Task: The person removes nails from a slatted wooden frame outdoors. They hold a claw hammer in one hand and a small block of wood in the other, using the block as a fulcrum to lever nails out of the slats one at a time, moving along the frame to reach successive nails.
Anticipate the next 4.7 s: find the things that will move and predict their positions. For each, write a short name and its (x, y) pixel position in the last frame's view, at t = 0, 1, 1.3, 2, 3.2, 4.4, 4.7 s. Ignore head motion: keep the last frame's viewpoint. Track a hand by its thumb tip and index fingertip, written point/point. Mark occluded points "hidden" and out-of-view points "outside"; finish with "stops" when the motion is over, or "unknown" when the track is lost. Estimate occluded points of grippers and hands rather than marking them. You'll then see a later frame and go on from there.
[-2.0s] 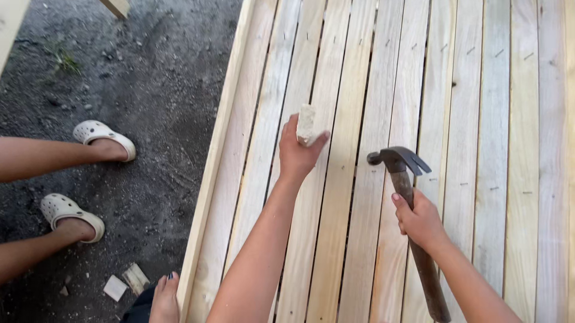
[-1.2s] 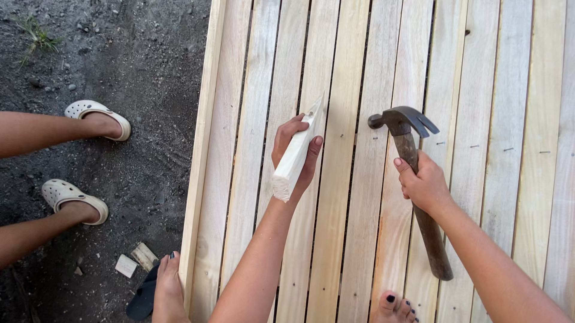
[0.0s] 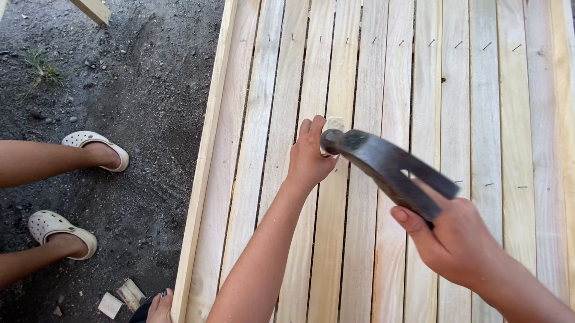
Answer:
claw hammer with wooden handle: (409, 193) (469, 169) (404, 197) (465, 229) (413, 196) (406, 186) (377, 200)
pale wooden wedge block: (332, 131) (332, 142) (331, 140) (335, 143) (333, 151) stops
left hand: (336, 148)/(327, 125) (346, 160)/(332, 131) (345, 164)/(332, 132) (344, 162)/(332, 133) (295, 182)/(284, 161) (289, 186)/(283, 162) (281, 180)/(279, 157)
right hand: (399, 209)/(401, 190) (457, 210)/(449, 197) (405, 216)/(413, 204) (421, 230)/(427, 209) (399, 206)/(408, 206) (390, 193)/(396, 193) (360, 191)/(372, 197)

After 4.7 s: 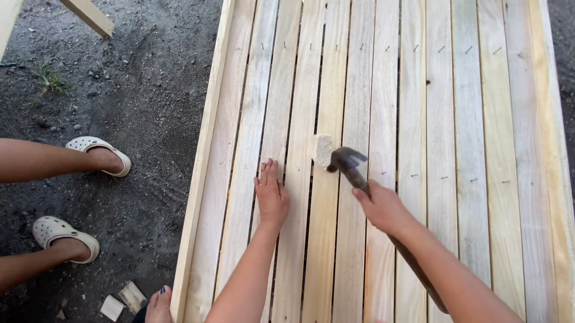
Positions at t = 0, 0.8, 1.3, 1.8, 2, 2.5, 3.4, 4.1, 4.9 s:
claw hammer with wooden handle: (370, 199) (373, 207) (409, 207) (408, 209) (411, 210) (486, 157) (452, 176) (421, 173) (439, 201)
pale wooden wedge block: (322, 150) (299, 159) (288, 167) (320, 156) (314, 152) (348, 113) (352, 122) stops
left hand: (278, 181)/(276, 159) (317, 152)/(310, 138) (313, 154)/(304, 140) (338, 150)/(334, 138) (333, 148)/(330, 135) (352, 131)/(343, 109) (353, 139)/(344, 111) (353, 141)/(345, 110) (353, 148)/(351, 116)
right hand: (354, 191)/(366, 197) (356, 196)/(364, 203) (394, 193)/(406, 198) (394, 197)/(405, 202) (397, 199)/(410, 205) (467, 176)/(457, 169) (434, 196)/(440, 177) (409, 191)/(415, 187) (435, 210)/(424, 213)

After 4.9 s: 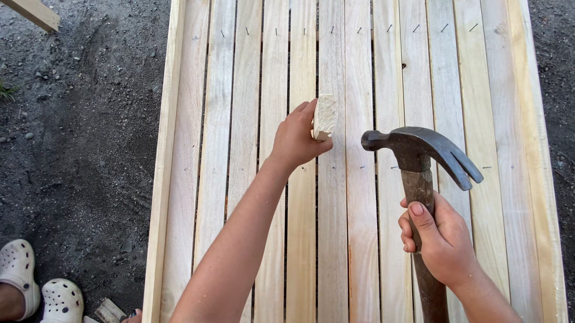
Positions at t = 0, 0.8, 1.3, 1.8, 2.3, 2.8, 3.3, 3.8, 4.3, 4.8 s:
claw hammer with wooden handle: (420, 193) (409, 201) (370, 192) (372, 191) (421, 202) (414, 210) (378, 217) (378, 203) (388, 203) (402, 201)
pale wooden wedge block: (324, 118) (316, 100) (319, 103) (317, 104) (318, 104) (318, 109) (331, 110) (332, 108) (334, 109) (329, 115)
left hand: (329, 141)/(325, 107) (327, 122)/(318, 101) (329, 126)/(321, 107) (326, 136)/(320, 109) (328, 142)/(323, 108) (314, 140)/(319, 105) (320, 143)/(325, 109) (321, 143)/(326, 108) (320, 144)/(326, 107) (340, 135)/(322, 113)
right hand: (415, 203)/(405, 206) (402, 202)/(396, 208) (355, 181)/(369, 186) (361, 198)/(377, 186) (409, 243)/(403, 232) (399, 241)/(395, 234) (376, 229)/(380, 222) (380, 213)/(379, 228) (388, 217)/(385, 230) (400, 211)/(396, 222)

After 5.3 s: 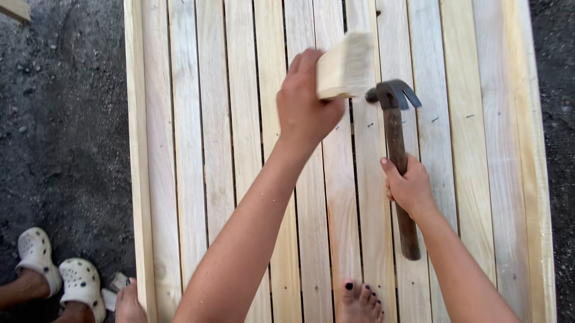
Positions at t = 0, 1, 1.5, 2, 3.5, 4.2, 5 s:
claw hammer with wooden handle: (397, 153) (401, 143) (420, 149) (400, 141) (475, 145) (418, 165) (517, 182)
pale wooden wedge block: (344, 68) (285, 69) (296, 72) (323, 87) (341, 85) (333, 77) (337, 79)
left hand: (333, 89)/(324, 67) (330, 83)/(309, 77) (330, 98)/(315, 85) (332, 111)/(333, 85) (334, 112)/(336, 85) (331, 112)/(331, 80) (329, 114)/(328, 87)
right hand: (384, 159)/(390, 170) (391, 144)/(404, 144) (408, 151)/(423, 155) (386, 147)/(401, 144) (456, 187)/(445, 189) (408, 192)/(410, 192) (435, 198)/(417, 181)

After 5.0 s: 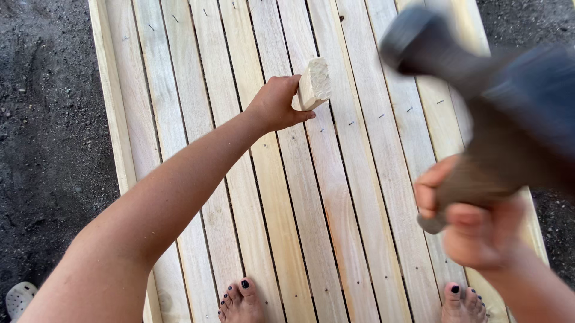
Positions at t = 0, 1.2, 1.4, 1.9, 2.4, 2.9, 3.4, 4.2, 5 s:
claw hammer with wooden handle: (490, 153) (366, 170) (388, 139) (394, 146) (355, 175) (361, 178) (358, 178) (332, 166) (421, 163)
pale wooden wedge block: (314, 84) (321, 94) (321, 96) (324, 99) (327, 98) (320, 167) (316, 103) (207, 99) (264, 39)
left hand: (311, 119)/(306, 93) (304, 119)/(310, 92) (305, 118)/(311, 91) (297, 116)/(314, 88) (293, 113)/(310, 80) (320, 168)/(330, 146) (326, 97)/(316, 59) (221, 89)/(191, 62) (289, 49)/(256, 26)
right hand: (422, 178)/(403, 167) (358, 181)/(359, 184) (384, 146)/(380, 156) (386, 157)/(378, 167) (348, 172)/(357, 179) (350, 170)/(354, 185) (347, 170)/(349, 184) (330, 167)/(331, 185) (411, 163)/(426, 180)

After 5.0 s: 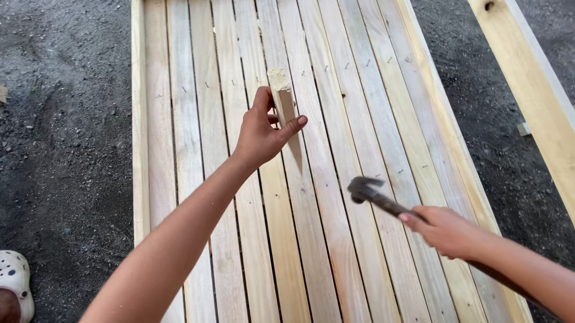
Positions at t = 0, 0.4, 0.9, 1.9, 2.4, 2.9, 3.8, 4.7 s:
claw hammer with wooden handle: (413, 218) (432, 198) (386, 177) (407, 202) (398, 206) (401, 205) (444, 200) (405, 213)
pale wooden wedge block: (286, 109) (307, 133) (298, 142) (314, 143) (326, 127) (348, 124) (370, 129) (384, 122)
left hand: (307, 119)/(279, 99) (325, 147)/(304, 120) (312, 155)/(301, 131) (327, 164)/(318, 133) (348, 145)/(337, 116) (363, 146)/(346, 115) (375, 155)/(363, 121) (375, 141)/(380, 116)
right hand: (404, 217)/(418, 233) (409, 182)/(418, 193) (367, 165)/(375, 175) (388, 202)/(400, 208) (385, 208)/(394, 206) (386, 207)/(394, 211) (441, 232)/(429, 223) (398, 236)/(394, 237)

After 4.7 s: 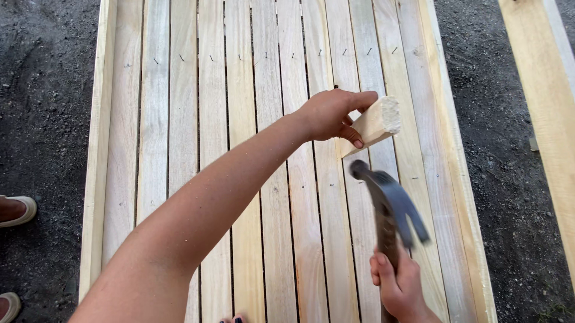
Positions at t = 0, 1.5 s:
claw hammer with wooden handle: (386, 224) (362, 236)
pale wooden wedge block: (375, 123) (376, 140)
left hand: (361, 144)/(370, 116) (367, 170)/(371, 129)
right hand: (374, 249)/(371, 248) (358, 239)/(358, 252)

